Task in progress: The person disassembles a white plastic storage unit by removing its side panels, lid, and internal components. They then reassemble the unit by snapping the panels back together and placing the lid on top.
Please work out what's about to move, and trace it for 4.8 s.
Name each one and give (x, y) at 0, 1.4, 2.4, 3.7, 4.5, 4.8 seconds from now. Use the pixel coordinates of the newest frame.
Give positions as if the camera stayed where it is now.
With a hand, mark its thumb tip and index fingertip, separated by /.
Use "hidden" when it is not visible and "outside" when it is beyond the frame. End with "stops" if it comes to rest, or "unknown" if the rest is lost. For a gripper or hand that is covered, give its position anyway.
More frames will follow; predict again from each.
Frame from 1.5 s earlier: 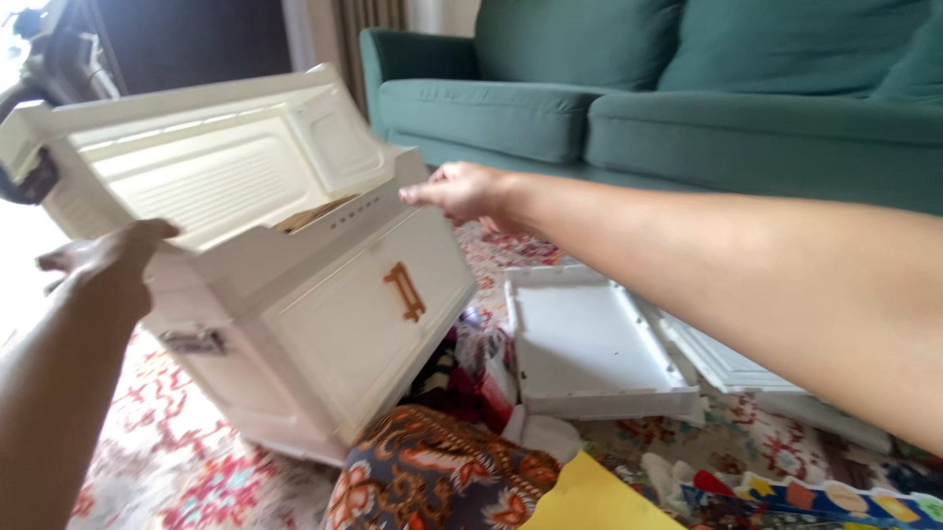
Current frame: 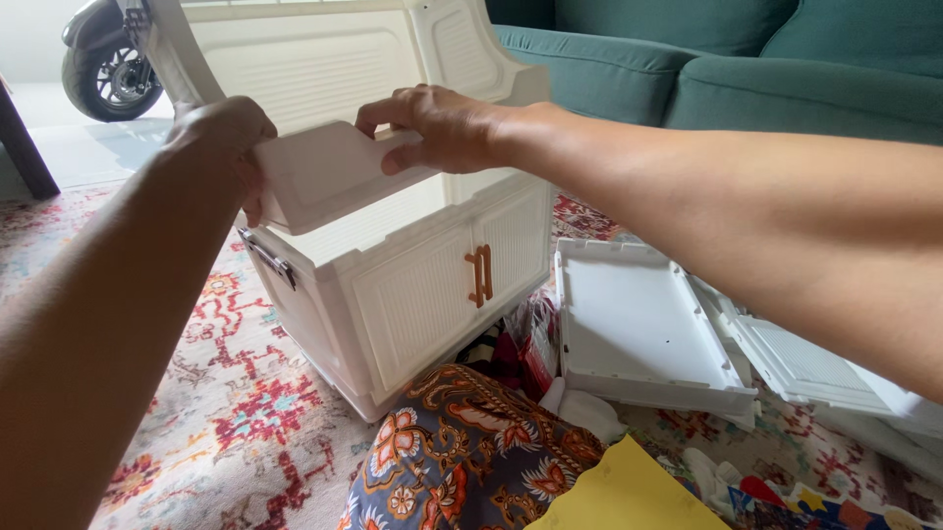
white open-front storage bin: (361, 103) (704, 70) (926, 397) (845, 420) (875, 430) (875, 430)
white tray-shaped lid: hidden hidden outside (891, 292) (923, 290) (923, 290)
white ribbed rectangular panel: (309, 74) (640, 25) (914, 320) (829, 352) (875, 338) (875, 338)
folded brown uniform shirt: hidden hidden (857, 398) (769, 438) (846, 406) (904, 386)
left hand: (257, 135)/(209, 133) (523, 97)/(500, 73) (670, 349)/(648, 273) (626, 388)/(610, 383) (647, 396)/(617, 409) (775, 433)/(691, 471)
right hand: (383, 169)/(360, 142) (635, 162)/(622, 136) (784, 461)/(751, 408) (848, 453)/(826, 470) (939, 383)/(912, 388) outside

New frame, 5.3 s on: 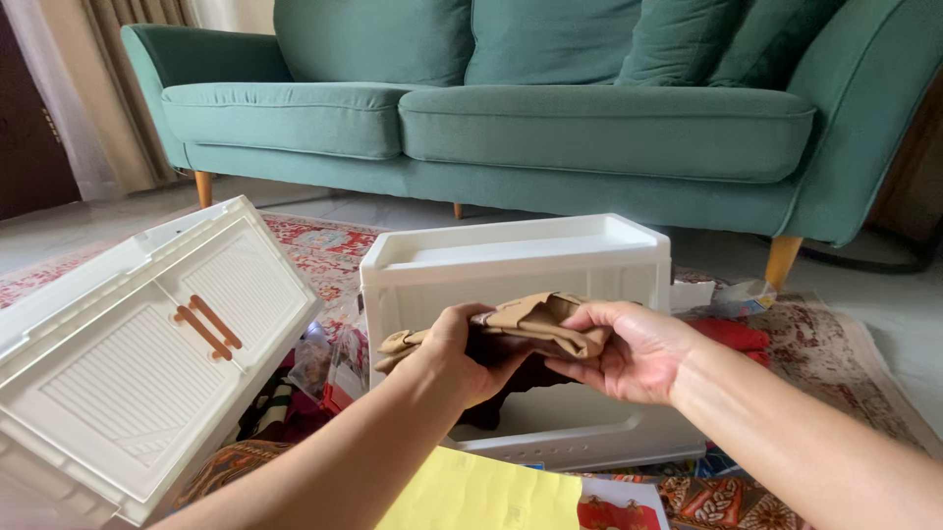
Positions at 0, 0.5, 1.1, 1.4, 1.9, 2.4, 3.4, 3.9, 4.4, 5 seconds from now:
white open-front storage bin: (523, 375) (523, 375) (523, 375) (523, 375) (523, 375) (523, 375) (523, 375) (533, 354) (537, 357) (539, 369)
white ribbed rectangular panel: (494, 294) (494, 294) (494, 294) (494, 294) (494, 294) (494, 294) (494, 294) (507, 307) (516, 305) (506, 317)
folded brown uniform shirt: (508, 336) (586, 346) (794, 353) (856, 379) (863, 331) (872, 368) (807, 376) stops
left hand: (485, 299)/(508, 320) (513, 324)/(537, 335) (627, 281)/(648, 301) (739, 293)/(744, 313) (768, 301)/(761, 307) (801, 351)/(787, 355) (449, 201)/(438, 178) (428, 304)/(393, 227) (401, 283)/(376, 249) (395, 301)/(400, 287)
right hand: (566, 319)/(573, 328) (681, 302)/(601, 422) (802, 352)/(724, 388) (878, 360)/(822, 376) (903, 328)/(873, 338) (918, 370)/(917, 374) (660, 221)/(659, 205) (619, 279)/(645, 228) (651, 279)/(665, 250) (520, 285)/(515, 255)

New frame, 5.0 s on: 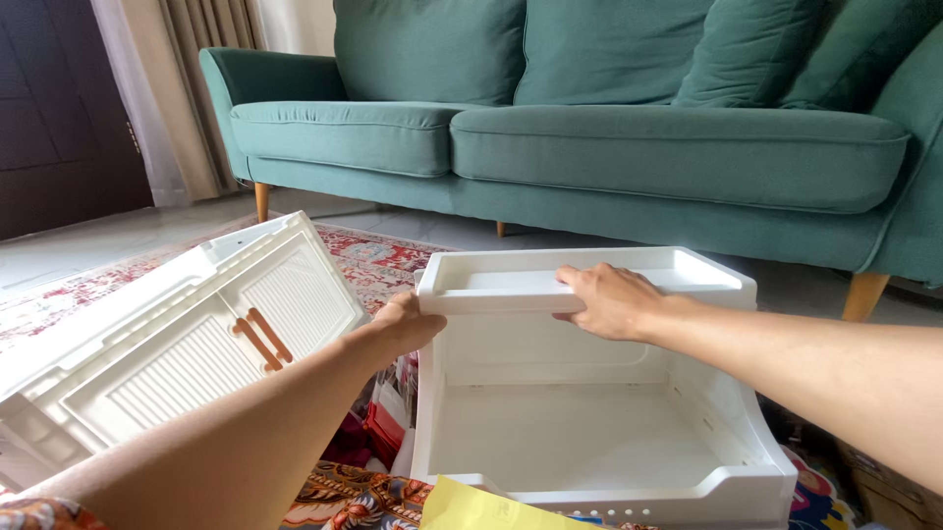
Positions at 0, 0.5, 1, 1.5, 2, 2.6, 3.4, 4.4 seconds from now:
white open-front storage bin: (589, 412) (585, 403) (582, 401) (589, 395) (589, 395) (589, 395) (579, 389) (583, 385)
white tray-shaped lid: (582, 278) (582, 247) (605, 194) (629, 143) (576, 206) (719, 194) (751, 278) (896, 337)
white ribbed rectangular panel: (553, 349) (557, 323) (557, 323) (557, 323) (557, 323) (557, 323) (551, 324) (567, 321)
left hand: (436, 323)/(442, 308) (439, 320)/(428, 314) (440, 316)/(425, 309) (434, 201)/(445, 248) (417, 164)/(435, 182) (479, 160)/(511, 185) (473, 345)/(467, 320) (564, 308)/(560, 274)
right hand: (568, 316)/(563, 283) (558, 263)/(574, 254) (580, 206)/(581, 189) (604, 167)/(598, 139) (602, 239)/(599, 199) (841, 204)/(823, 222) (822, 287)/(818, 305) (934, 407)/(923, 421)

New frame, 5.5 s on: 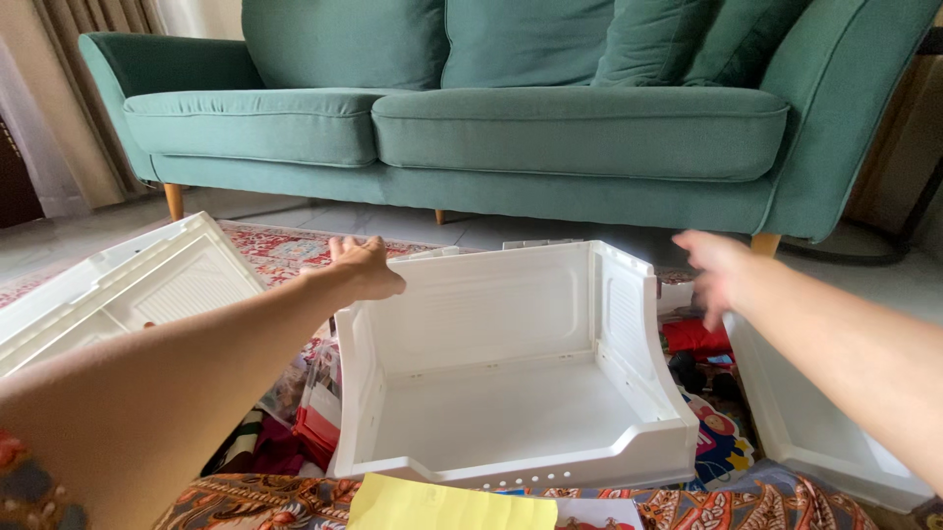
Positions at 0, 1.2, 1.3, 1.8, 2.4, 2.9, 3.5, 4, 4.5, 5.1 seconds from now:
white open-front storage bin: (501, 380) (505, 378) (510, 379) (524, 346) (520, 349) (518, 345) (529, 346) (517, 380) stops
white ribbed rectangular panel: (479, 309) (485, 307) (487, 306) (493, 302) (501, 303) (489, 315) (503, 301) (479, 319) stops
left hand: (393, 293)/(376, 246) (382, 432)/(357, 439) (375, 441)/(346, 444) (386, 346)/(379, 387) (407, 342)/(409, 365) (392, 350)/(396, 376) (371, 303)/(386, 367) (400, 288)/(388, 309) (380, 257)/(373, 277) (411, 444)/(382, 445)
right hand: (675, 243)/(700, 268) (468, 429)/(466, 414) (474, 475)/(468, 462) (449, 378)/(481, 401) (395, 337)/(382, 347) (374, 341)/(381, 367) (363, 345)/(395, 330) (363, 471)/(376, 400) (419, 498)/(435, 485) (379, 455)/(387, 463)

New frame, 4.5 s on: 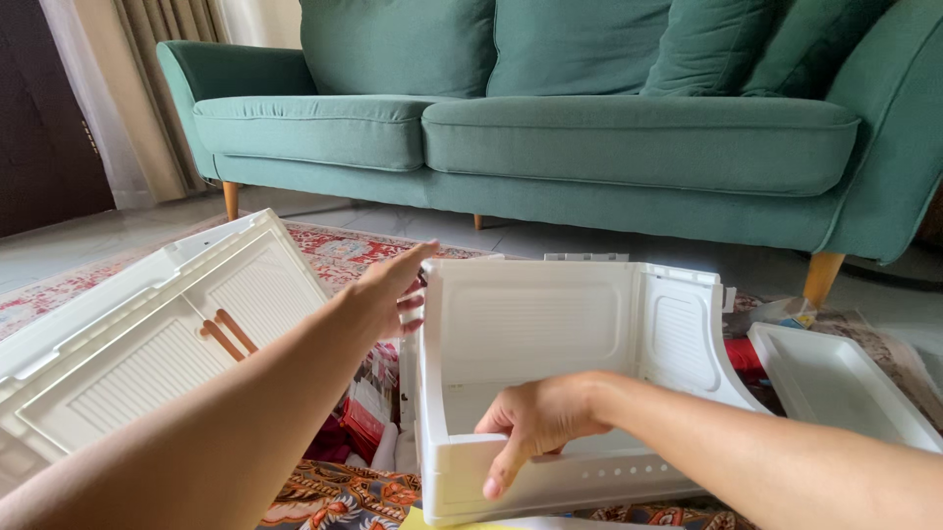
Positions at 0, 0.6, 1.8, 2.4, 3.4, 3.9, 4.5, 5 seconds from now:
left hand: (437, 259)/(427, 278) (455, 443)/(425, 443) (442, 427)/(409, 420) (425, 247)/(398, 237) (428, 284)/(427, 292) (417, 284)/(408, 293) (473, 259)/(460, 260) (607, 274)/(600, 262)
right hand: (481, 489)/(491, 481) (440, 447)/(443, 456) (434, 482)/(440, 461) (467, 262)/(476, 242) (444, 301)/(433, 281) (434, 311)/(418, 293) (538, 294)/(542, 245) (659, 276)/(668, 281)

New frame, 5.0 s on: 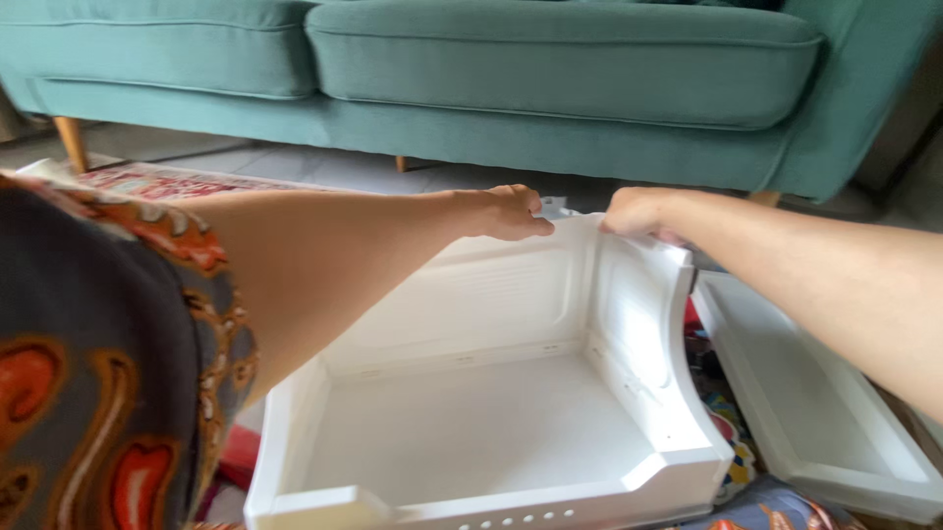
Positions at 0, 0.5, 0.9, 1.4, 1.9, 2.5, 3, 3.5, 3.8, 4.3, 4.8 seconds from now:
white open-front storage bin: (486, 383) (497, 371) (506, 384) (491, 402) (484, 397) (496, 411) stops
white ribbed rectangular panel: (464, 302) (491, 302) (501, 314) (478, 393) (485, 405) (480, 410) (482, 368) (472, 181) (530, 119) (594, 170) (718, 206)
left hand: (545, 228)/(536, 212) (592, 223)/(585, 221) (616, 239)/(600, 243) (555, 354)/(594, 327) (510, 460)/(574, 402) (450, 433)/(488, 384) (369, 433)/(403, 290) (349, 144)/(274, 121) (394, 183)/(359, 217) (486, 220)/(493, 239) (677, 250)/(664, 261)
right hand: (603, 227)/(613, 232) (604, 225)/(600, 228) (608, 231)/(608, 243) (603, 229)/(610, 235) (602, 236)/(619, 227) (530, 458)/(494, 376) (570, 395)/(488, 354) (548, 258)/(533, 228) (604, 101)/(601, 123) (671, 179)/(646, 190) (829, 245)/(823, 242)

